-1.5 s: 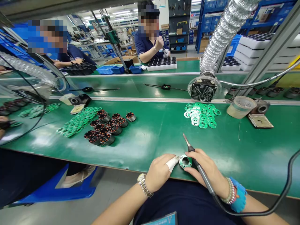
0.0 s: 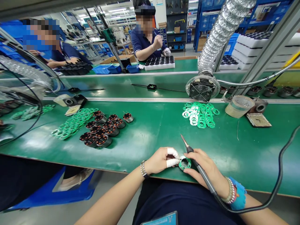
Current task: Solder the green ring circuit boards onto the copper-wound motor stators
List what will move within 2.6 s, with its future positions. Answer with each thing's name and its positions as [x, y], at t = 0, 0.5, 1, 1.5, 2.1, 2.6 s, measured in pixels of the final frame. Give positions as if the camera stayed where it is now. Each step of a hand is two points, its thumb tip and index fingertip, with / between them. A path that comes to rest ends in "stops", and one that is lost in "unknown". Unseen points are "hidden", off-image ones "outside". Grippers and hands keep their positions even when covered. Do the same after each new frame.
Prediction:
soldering iron: [196, 165] [197, 165] [197, 165] [197, 165] [204, 163] [226, 131]
motor stator with green ring board: [185, 163] [185, 163] [185, 162] [185, 163] [185, 164] [171, 109]
left hand: [181, 162]/[179, 162] [184, 159]/[180, 155] [181, 169]/[184, 169] [180, 163]/[179, 162] [183, 166]/[179, 153] [175, 114]/[173, 109]
right hand: [187, 169]/[185, 157] [186, 169]/[184, 157] [186, 170]/[184, 157] [187, 170]/[185, 157] [192, 164]/[191, 153] [219, 129]/[217, 123]

